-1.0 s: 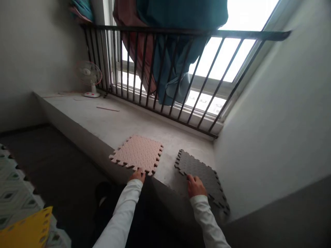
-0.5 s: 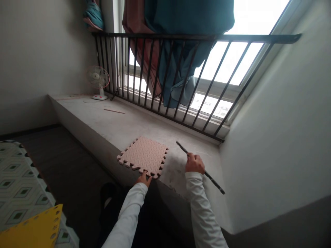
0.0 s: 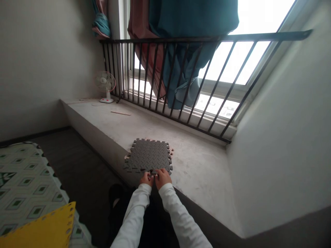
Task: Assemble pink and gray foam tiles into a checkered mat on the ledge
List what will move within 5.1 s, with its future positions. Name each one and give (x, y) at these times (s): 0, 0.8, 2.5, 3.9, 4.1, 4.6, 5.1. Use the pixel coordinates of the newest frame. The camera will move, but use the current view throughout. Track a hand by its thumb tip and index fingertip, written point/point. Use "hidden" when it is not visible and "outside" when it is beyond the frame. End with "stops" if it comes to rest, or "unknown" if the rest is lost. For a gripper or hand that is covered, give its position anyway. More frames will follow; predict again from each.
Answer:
gray foam tile: (149, 156) (150, 153) (144, 143) (221, 192) (224, 193) (219, 190) (216, 184)
pink foam tile: (153, 163) (159, 174) hidden (145, 148) stops
left hand: (151, 175)/(150, 175) (147, 175)/(146, 170) (144, 175)/(139, 167) (149, 176)/(146, 170) (148, 176)/(145, 170) (149, 176)/(149, 170) (149, 166)/(146, 164)
right hand: (156, 178)/(154, 171) (168, 169)/(167, 171) (151, 163)/(156, 159) (178, 191)/(177, 184) (179, 192)/(179, 186) (198, 189)/(200, 181) (213, 189)/(216, 187)

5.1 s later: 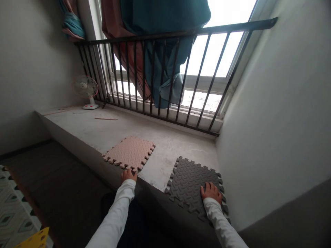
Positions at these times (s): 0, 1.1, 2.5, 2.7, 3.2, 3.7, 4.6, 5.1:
pink foam tile: (130, 152) (169, 176) (154, 165) stops
left hand: (135, 171)/(132, 170) (191, 212)/(189, 204) (169, 186)/(171, 181) (168, 188)/(170, 182) stops

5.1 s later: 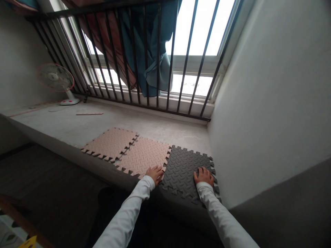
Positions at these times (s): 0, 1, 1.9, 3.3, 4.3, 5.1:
pink foam tile: (111, 143) (111, 143) (111, 143) (111, 143) (112, 142) (189, 154)
left hand: (160, 180)/(164, 175) (163, 179)/(165, 170) (170, 149)/(171, 150) (169, 165)/(170, 157) (116, 159)/(115, 157) (193, 203)/(196, 191)
right hand: (196, 173)/(199, 169) (196, 173)/(199, 169) (197, 173)/(198, 169) (197, 174)/(199, 169) (197, 172)/(199, 169) (204, 169)/(207, 166)

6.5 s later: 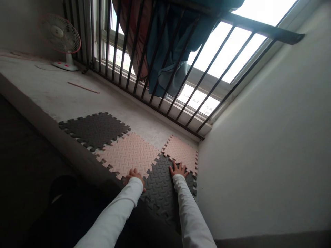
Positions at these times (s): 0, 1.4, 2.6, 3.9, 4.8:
gray foam tile: (96, 130) (96, 130) (96, 130) (111, 119) (156, 131)
left hand: (145, 192)/(141, 173) (146, 192)/(141, 172) (144, 190)/(142, 172) (114, 130)/(114, 126) (162, 147)/(162, 146)
right hand: (169, 166)/(175, 161) (160, 156)/(164, 152) (176, 163)/(183, 162) (173, 163)/(180, 159) unknown

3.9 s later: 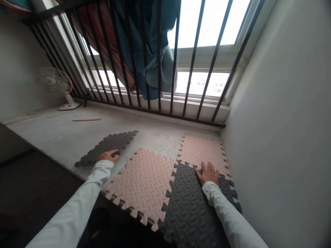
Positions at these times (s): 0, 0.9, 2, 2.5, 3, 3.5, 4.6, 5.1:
gray foam tile: (108, 147) (163, 140) stops
left hand: (117, 156)/(116, 151) (176, 156)/(177, 153) (180, 161)/(179, 157) (164, 159)/(160, 151) (159, 153)/(154, 149) (184, 153)/(183, 148) (188, 142)/(187, 139) (188, 155)/(186, 147)

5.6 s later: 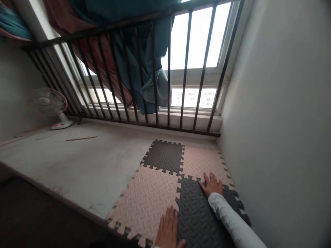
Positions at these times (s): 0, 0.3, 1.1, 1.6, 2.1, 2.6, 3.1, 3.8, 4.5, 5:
pink foam tile: (149, 200) (149, 200) (147, 196) (105, 175) (33, 135) (163, 154) (162, 152) (107, 179) (105, 191) (107, 192)
left hand: (183, 241)/(176, 212) outside/(166, 232) (154, 237)/(157, 221) (65, 188)/(70, 188) (39, 191)/(40, 178) (169, 166)/(169, 163) (170, 162)/(170, 161) (108, 206)/(111, 200) (113, 213)/(114, 212) (186, 172)/(182, 168)
right hand: (200, 181)/(205, 173) (196, 196)/(200, 185) (208, 220)/(213, 206) unknown

